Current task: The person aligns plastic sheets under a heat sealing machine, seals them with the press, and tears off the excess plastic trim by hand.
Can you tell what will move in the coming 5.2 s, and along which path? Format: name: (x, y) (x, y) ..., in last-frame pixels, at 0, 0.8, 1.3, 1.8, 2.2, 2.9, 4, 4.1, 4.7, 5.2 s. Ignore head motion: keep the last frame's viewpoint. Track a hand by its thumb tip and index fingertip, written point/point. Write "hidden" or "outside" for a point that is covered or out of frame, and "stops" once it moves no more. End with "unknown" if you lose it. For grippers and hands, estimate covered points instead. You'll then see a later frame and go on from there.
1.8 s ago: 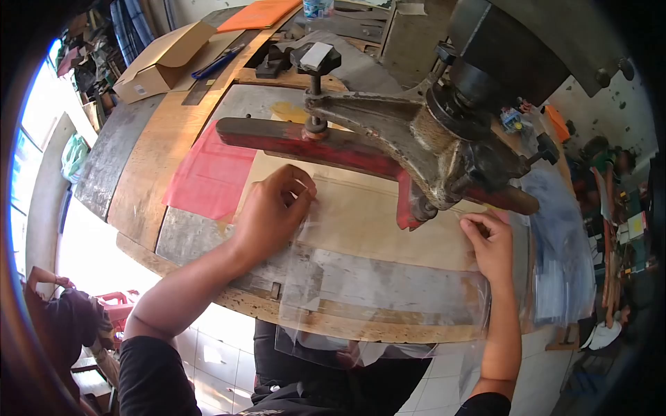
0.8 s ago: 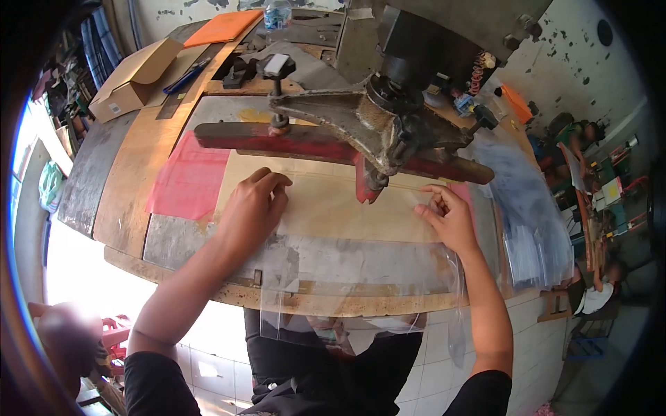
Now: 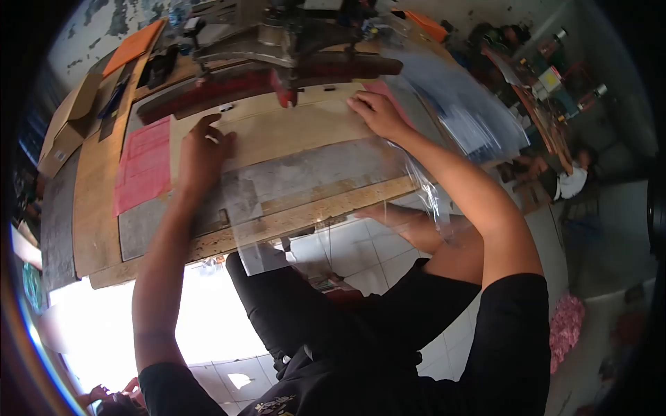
left hand: (231, 135)/(220, 118) (229, 137)/(220, 136) (231, 136)/(220, 132) (233, 141)/(223, 133) (231, 139)/(223, 128) (231, 132)/(229, 111) (227, 153)/(224, 132) (227, 151)/(223, 132) (218, 152)/(216, 132) (216, 151)/(216, 132)
right hand: (348, 104)/(356, 108) (347, 109)/(350, 109) (349, 107)/(355, 106) (349, 106)/(355, 104) (348, 108)/(356, 104) (356, 105)/(350, 94) (364, 118)/(363, 121) (360, 120)/(360, 123) (362, 125)/(362, 122) (363, 125)/(356, 114)

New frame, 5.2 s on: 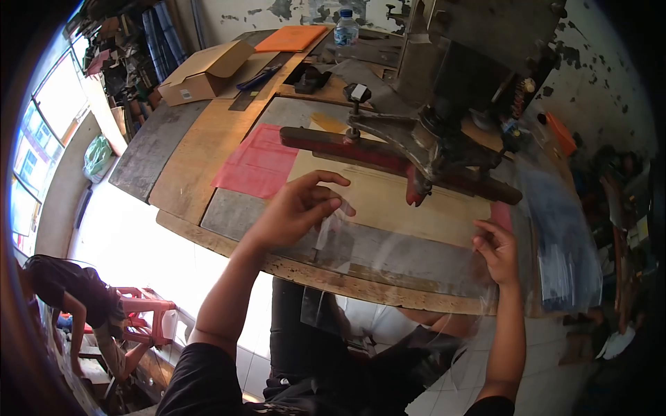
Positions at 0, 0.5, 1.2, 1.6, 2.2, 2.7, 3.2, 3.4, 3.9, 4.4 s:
clear plastic sheet: (401, 279) (401, 281) (407, 299) (408, 334) (407, 359) (414, 351) (415, 338) (408, 325) (406, 299) (405, 272)
left hand: (338, 202)/(346, 184) (337, 201)/(345, 185) (318, 221)/(324, 198) (263, 236)/(267, 199) (230, 248)/(232, 207) (245, 244)/(243, 209) (275, 250)/(280, 220) (297, 242)/(306, 230) (313, 219)/(324, 206) (339, 195)/(342, 185)
right hand: (474, 238)/(473, 224) (473, 241)/(471, 223) (503, 285)/(513, 280) (533, 314)/(544, 311) (550, 333)/(552, 327) (556, 315)/(557, 307) (551, 287)/(552, 270) (541, 268)/(541, 253) (519, 248)/(517, 244) (465, 220)/(469, 216)

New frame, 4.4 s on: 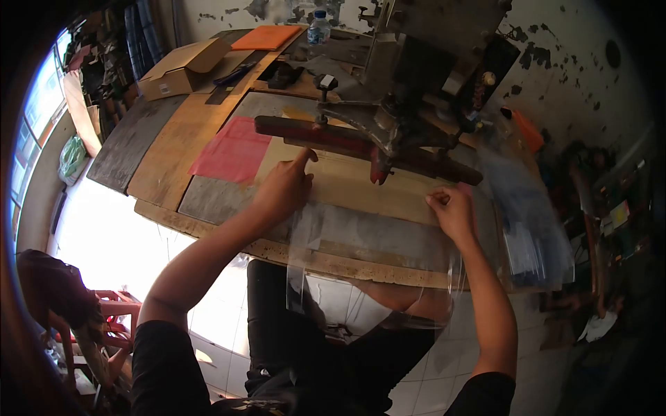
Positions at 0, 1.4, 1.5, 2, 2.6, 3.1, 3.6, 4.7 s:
clear plastic sheet: (373, 248) (376, 236) (376, 234) (374, 235) stops
left hand: (309, 175)/(311, 167) (331, 208)/(319, 165) (330, 208)/(319, 165) (334, 205)/(319, 163) (335, 202)/(314, 165) (335, 201)/(312, 165) (326, 202)/(309, 172) (305, 184)/(308, 169)

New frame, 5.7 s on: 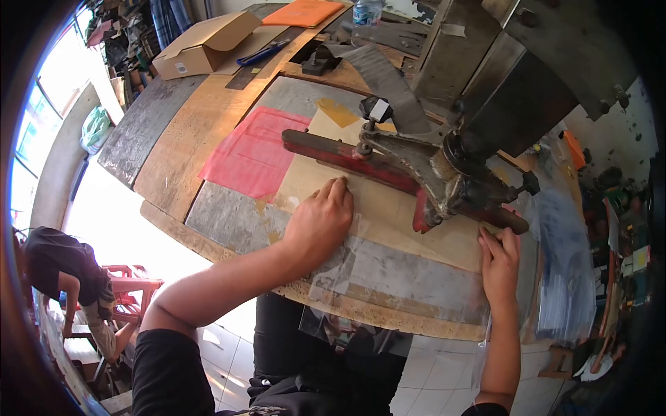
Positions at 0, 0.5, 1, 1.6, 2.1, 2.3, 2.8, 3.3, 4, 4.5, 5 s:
clear plastic sheet: (404, 276) (404, 278) (416, 284) stops
left hand: (338, 214)/(340, 199) (334, 211)/(341, 194) (286, 258)/(291, 234) (238, 277)/(232, 247) (242, 280)/(232, 250) stops
right hand: (485, 241)/(485, 226) (484, 246)/(485, 233) (513, 308)/(517, 291) (520, 320)/(518, 312) stops

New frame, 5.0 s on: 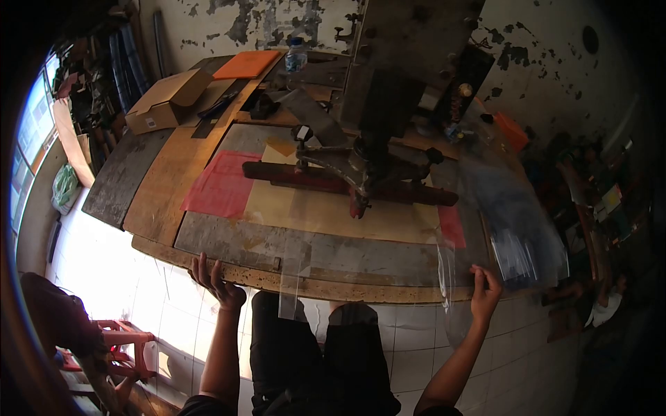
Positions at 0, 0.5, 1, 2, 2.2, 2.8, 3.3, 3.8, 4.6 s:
clear plastic sheet: (364, 258) (364, 258) (364, 258) (364, 272) (368, 294) (343, 320) (319, 320) (286, 325) (331, 338)
right hand: (479, 270)/(475, 267) (478, 270)/(475, 267) (470, 270)/(473, 264) (453, 242)/(449, 242) (464, 266)/(459, 267) (437, 323)/(442, 309) (396, 354)/(375, 324) (405, 365)/(394, 363) (408, 375)/(440, 341)

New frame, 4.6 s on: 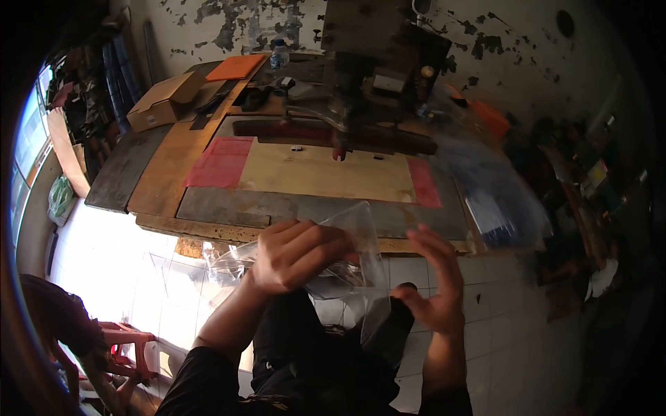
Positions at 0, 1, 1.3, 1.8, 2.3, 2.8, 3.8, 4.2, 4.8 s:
clear plastic sheet: (317, 265) (341, 287) (349, 274) (355, 246) (355, 249) (357, 248) (338, 238) (346, 242) (362, 250)
left hand: (348, 255)/(344, 240) (337, 263)/(326, 246) (306, 250)/(300, 242) (305, 181)/(303, 173) (307, 186)/(306, 189) (302, 182)/(305, 181) (292, 175)/(305, 174) (294, 166)/(305, 169) (309, 171)/(320, 171)
right hand: (391, 286)/(412, 243) (402, 228)/(400, 226) (424, 212)/(419, 214) (440, 190)/(432, 191) (428, 198)/(421, 200) (432, 199)/(426, 193) (413, 242)/(411, 212) (424, 253)/(422, 222) (445, 256)/(450, 243)

